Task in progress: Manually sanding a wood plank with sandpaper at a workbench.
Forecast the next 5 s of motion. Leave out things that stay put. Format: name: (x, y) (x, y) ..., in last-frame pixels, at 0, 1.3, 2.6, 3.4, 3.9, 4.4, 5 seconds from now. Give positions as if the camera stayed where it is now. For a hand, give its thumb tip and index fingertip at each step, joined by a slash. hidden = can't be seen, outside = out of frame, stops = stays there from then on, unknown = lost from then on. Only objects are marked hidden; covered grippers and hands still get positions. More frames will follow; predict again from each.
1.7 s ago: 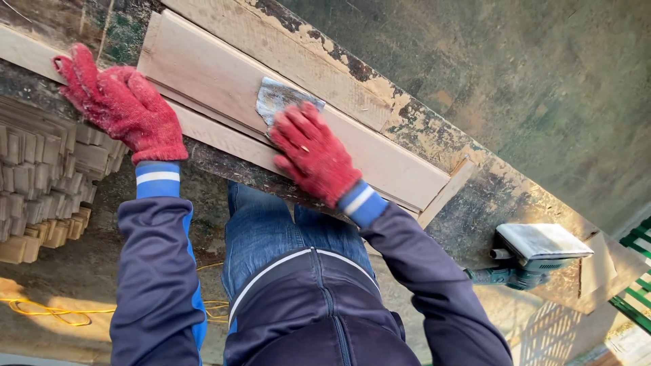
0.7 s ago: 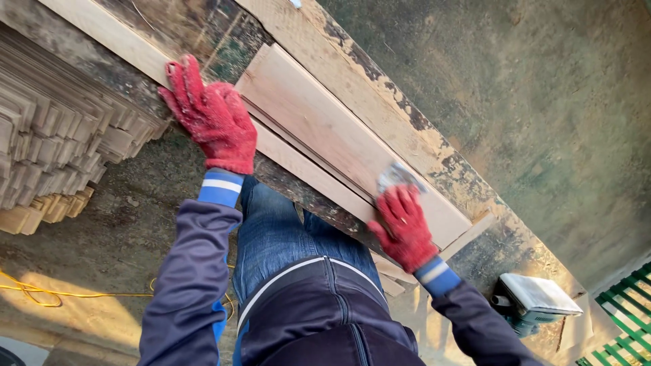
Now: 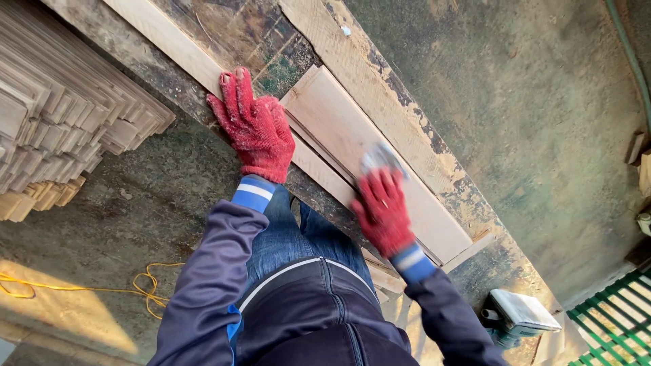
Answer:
grey piece of sandpaper: (381, 163) (317, 102) (363, 143) (404, 172) (430, 204) (418, 208) (361, 160)
left hand: (278, 101)/(270, 98) (273, 104)/(271, 97) (278, 101)/(276, 102) (275, 109)/(279, 96) (269, 102)/(276, 97) (265, 104)/(269, 101) (274, 104)/(265, 99)
right hand: (351, 200)/(358, 174) (295, 152)/(295, 128) (339, 189)/(344, 166) (386, 216)/(391, 193) (408, 236)/(415, 216) (393, 239)/(397, 220) (341, 198)/(338, 177)

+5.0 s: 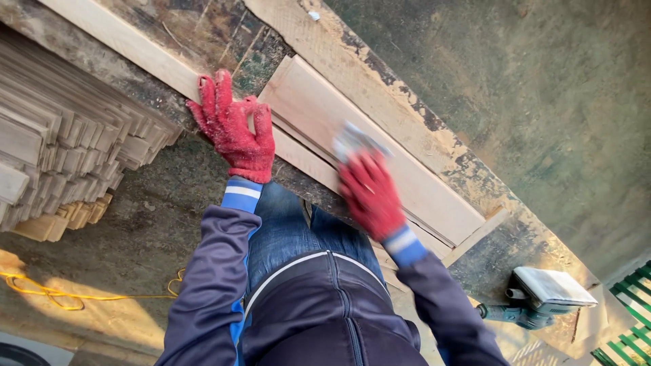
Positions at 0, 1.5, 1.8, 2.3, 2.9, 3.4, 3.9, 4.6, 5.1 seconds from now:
grey piece of sandpaper: (358, 144) (439, 165) (514, 230) (518, 233) (461, 181) (468, 178) (443, 145) (487, 227) (496, 242)
pale grooved wood plank: (368, 155) (368, 155) (368, 155) (368, 155) (368, 155) (368, 155) (368, 155) (368, 155) (408, 171)
left hand: (262, 99)/(254, 97) (347, 143)/(333, 143) (349, 143)/(337, 142) (343, 134)/(330, 133) (342, 129)/(325, 125) (336, 130)/(317, 129) (319, 130)/(305, 126) (321, 131)/(323, 109) (400, 167)/(409, 127)
right hand: (342, 185)/(337, 164) (414, 172)/(434, 162) (480, 210)/(500, 214) (489, 224)/(498, 224) (428, 183)/(449, 179) (422, 196)/(436, 181) (401, 173)/(411, 156) (459, 216)/(469, 216) (466, 243)/(474, 235)

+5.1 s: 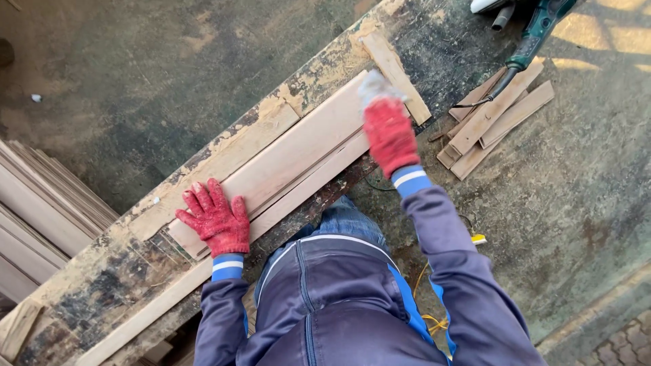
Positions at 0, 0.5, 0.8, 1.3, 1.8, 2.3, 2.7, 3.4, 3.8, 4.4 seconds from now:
grey piece of sandpaper: (378, 91) (388, 78) (283, 153) (306, 145) (315, 154) (319, 170) (268, 203) (326, 154) (294, 183) (245, 209)
pale grooved wood plank: (280, 166) (278, 163) (280, 167) (275, 165) (272, 177) (267, 181) stops
right hand: (365, 128)/(365, 112) (370, 107)/(372, 94) (283, 178)/(282, 161) (318, 171)/(309, 154) (321, 165)/(309, 139) (320, 170)/(318, 157) (273, 193)/(281, 190) (323, 152)/(330, 144) (293, 178)/(307, 167) (249, 195)/(261, 195)

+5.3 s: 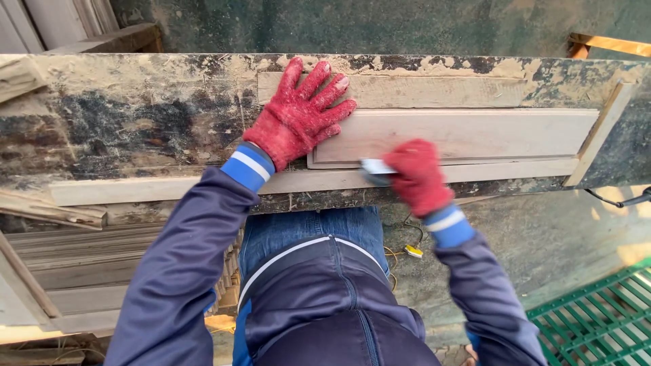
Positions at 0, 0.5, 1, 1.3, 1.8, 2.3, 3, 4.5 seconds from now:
grey piece of sandpaper: (378, 171) (298, 174) (481, 175) (500, 179) (604, 188) (550, 237) (608, 249) (431, 203)
pale grooved wood plank: (450, 137) (445, 136) (437, 142) (441, 146) (454, 147) (457, 123) (454, 125) (413, 166)
left hand: (336, 132)/(351, 99) (330, 132)/(341, 102) (372, 135)/(376, 102) (421, 147)/(418, 110) (423, 178)/(424, 127) (429, 146)/(413, 108) (475, 149)/(473, 143) (303, 136)/(289, 84)
right hand: (375, 171)/(380, 164) (316, 166)/(320, 169) (481, 169)/(493, 173) (504, 166)/(515, 176) (603, 183)/(605, 199) (549, 235)/(547, 246) (603, 249)/(618, 248) (432, 204)/(441, 200)

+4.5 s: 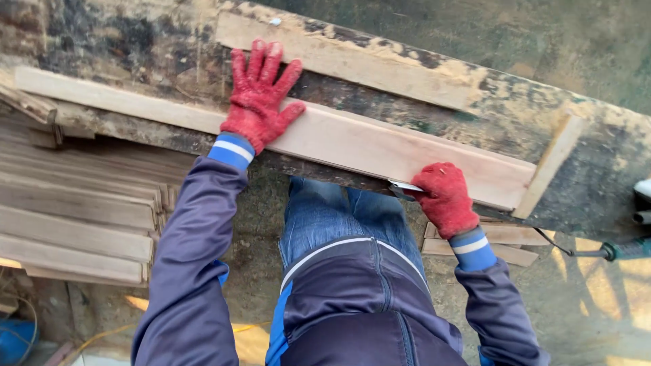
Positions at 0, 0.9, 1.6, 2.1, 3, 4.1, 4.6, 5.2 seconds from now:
grey piece of sandpaper: (405, 190) (256, 139) (300, 145) (324, 154) (409, 169) (429, 175) (464, 179) (604, 189)
pale grooved wood plank: (395, 156) (385, 132) (377, 132) (398, 136) (407, 138) (407, 139) (405, 137) (404, 146)
left hand: (303, 108)/(300, 60) (298, 103)/(314, 64) (295, 104)/(312, 65) (294, 107)/(316, 81) (354, 112)/(352, 97) (357, 112)/(363, 98) (356, 109)/(363, 95) (357, 121)/(364, 104)
right hand: (406, 191)/(414, 188) (263, 140)/(269, 136) (295, 147)/(309, 152) (326, 152)/(337, 155) (411, 174)/(423, 174) (437, 171)/(452, 172) (458, 175)/(489, 178) (595, 197)/(612, 190)

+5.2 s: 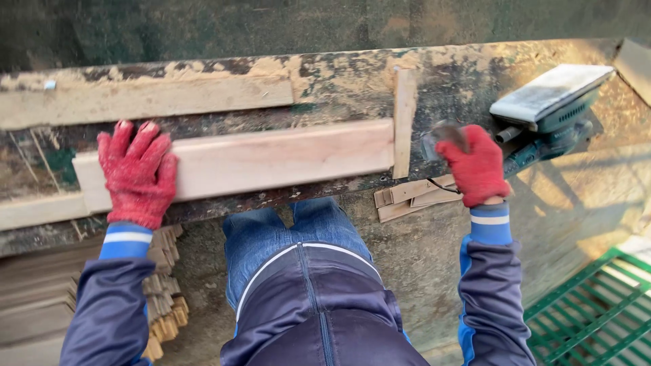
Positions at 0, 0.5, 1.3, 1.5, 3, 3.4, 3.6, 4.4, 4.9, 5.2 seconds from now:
grey piece of sandpaper: (445, 140) (397, 163) (400, 134) (402, 159) (414, 154) (397, 103) (259, 108) (66, 163) (70, 160) (77, 160)
pale grooved wood plank: (240, 164) (272, 155) (270, 157) (267, 155) (267, 161) (255, 160) (230, 168) (201, 158) (192, 162) (201, 164)
left hand: (172, 158)/(168, 140) (342, 151)/(322, 109) (345, 150)/(328, 113) (344, 150)/(328, 113) (345, 155)/(327, 114) (305, 157)/(284, 122) (230, 166)/(203, 126) (206, 154)/(186, 116) (194, 160)/(178, 121) (201, 159)/(185, 120)
right hand: (440, 150)/(451, 139) (385, 164)/(406, 157) (398, 132)/(406, 138) (400, 154)/(407, 162) (407, 152)/(428, 142) (393, 106)/(405, 103) (248, 109)/(254, 89) (67, 166)/(60, 165) (72, 163)/(70, 167) (71, 150)/(69, 158)

